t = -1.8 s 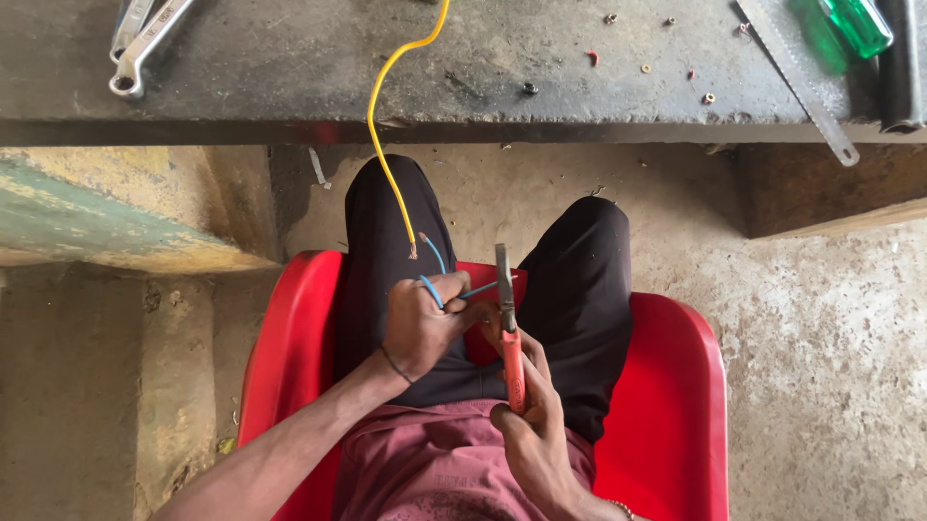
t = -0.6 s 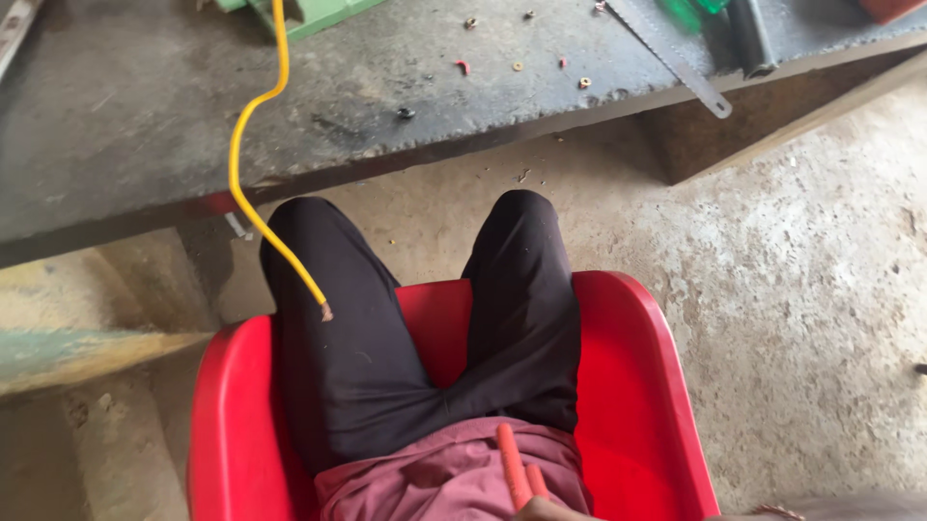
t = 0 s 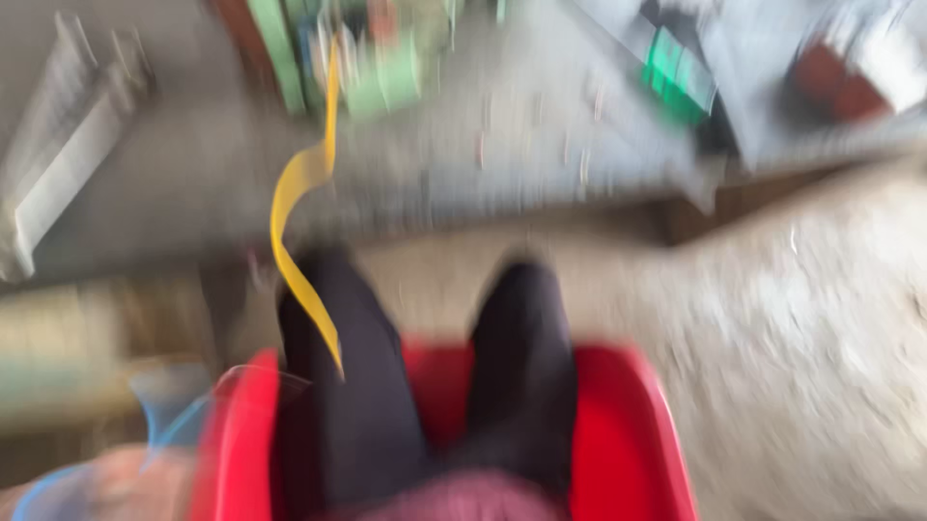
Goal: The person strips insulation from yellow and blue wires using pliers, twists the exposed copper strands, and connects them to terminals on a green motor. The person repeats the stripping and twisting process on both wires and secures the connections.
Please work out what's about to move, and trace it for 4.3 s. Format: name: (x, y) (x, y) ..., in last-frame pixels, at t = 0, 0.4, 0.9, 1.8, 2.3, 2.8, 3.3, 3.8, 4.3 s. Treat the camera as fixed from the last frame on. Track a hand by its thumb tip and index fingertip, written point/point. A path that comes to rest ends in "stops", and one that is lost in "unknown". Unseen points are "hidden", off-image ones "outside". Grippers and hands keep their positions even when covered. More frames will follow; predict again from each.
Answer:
short blue wire: (101, 460) (338, 417) (389, 411) (362, 415) (391, 439) (395, 417) (376, 431) (312, 392) (259, 393)
red-handled pliers: (656, 471) (741, 441) (611, 414) (618, 117) (618, 117) (618, 117) (618, 117) (616, 108) (709, 185)
left hand: (428, 491)/(388, 496) (406, 407)/(366, 427) (440, 401)/(409, 418) (419, 382)/(414, 358) (451, 402)/(447, 387) (453, 410)/(453, 429) (435, 420)/(439, 393) (376, 371)/(386, 351) (353, 358)/(354, 350)
right hand: (628, 497)/(568, 415) (747, 454)/(717, 373) (603, 435)/(573, 377) (509, 310)/(496, 293) (504, 378)/(499, 372) (493, 400)/(498, 374) (539, 334)/(541, 345) (637, 176)/(639, 126) (646, 284)/(653, 199)

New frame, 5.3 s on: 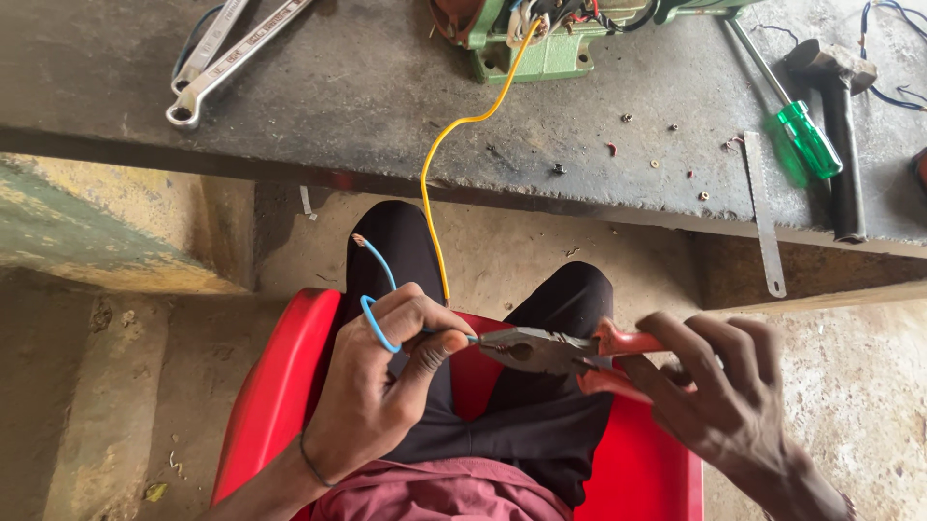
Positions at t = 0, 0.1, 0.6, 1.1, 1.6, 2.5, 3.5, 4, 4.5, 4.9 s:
short blue wire: (377, 327) (365, 343) (351, 335) (360, 342) (343, 343) (367, 348) (352, 359) (339, 351) (369, 361) (335, 366)
red-handled pliers: (594, 357) (583, 381) (601, 371) (570, 376) (664, 383) (559, 380) (564, 388) (582, 396) (566, 396) (592, 386)
left hand: (461, 336)/(458, 338) (458, 342)/(459, 342) (446, 326)/(445, 326) (445, 332)/(445, 334) (434, 333)/(436, 335) (451, 342)/(454, 344) (449, 339)/(453, 342) (436, 327)/(442, 329) (456, 345)/(463, 348) (432, 325)/(437, 326)
right hand: (615, 385)/(620, 354) (617, 428)/(612, 388) (633, 396)/(616, 359) (622, 401)/(603, 378) (606, 414)/(617, 359) (575, 399)/(567, 372) (572, 415)/(578, 387) (607, 465)/(580, 414) (589, 439)/(570, 404) (598, 456)/(578, 405)

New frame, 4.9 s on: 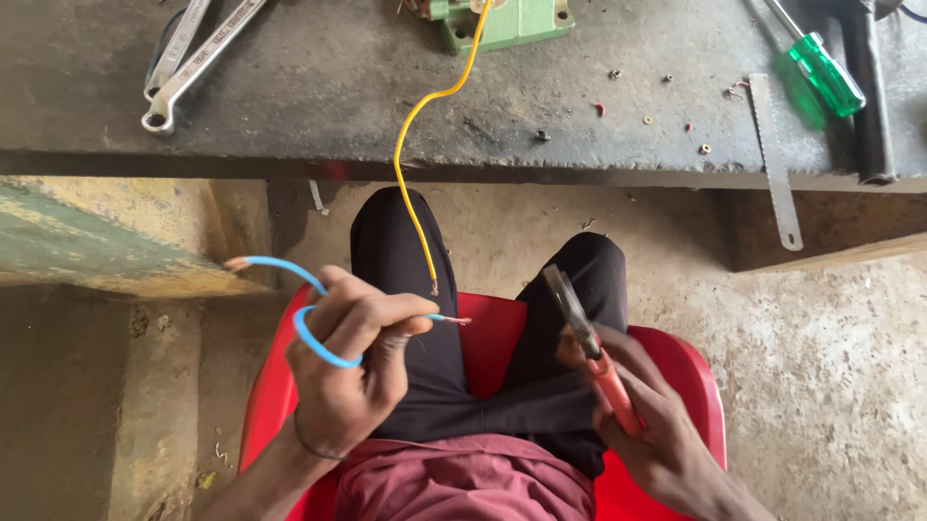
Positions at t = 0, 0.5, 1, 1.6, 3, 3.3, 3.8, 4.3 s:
short blue wire: (317, 344) (346, 339) (297, 354) (338, 345) (330, 430) (338, 368) (340, 350) (351, 356)
red-handled pliers: (595, 352) (560, 353) (587, 371) (560, 356) (582, 461) (595, 378) (585, 359) (571, 365)
left hand: (414, 298)/(417, 299) (438, 315)/(443, 319) (414, 304)/(417, 303) (439, 318)/(439, 320) (440, 370)/(460, 372) (429, 327)/(443, 324) (437, 318)/(444, 319) (443, 327)/(453, 325)
right hand: (606, 421)/(582, 371) (574, 382)/(576, 349) (612, 435)/(584, 385) (584, 384)/(575, 354) outside/(592, 502) (605, 444)/(576, 388) (590, 382)/(595, 354) (568, 394)/(582, 363)

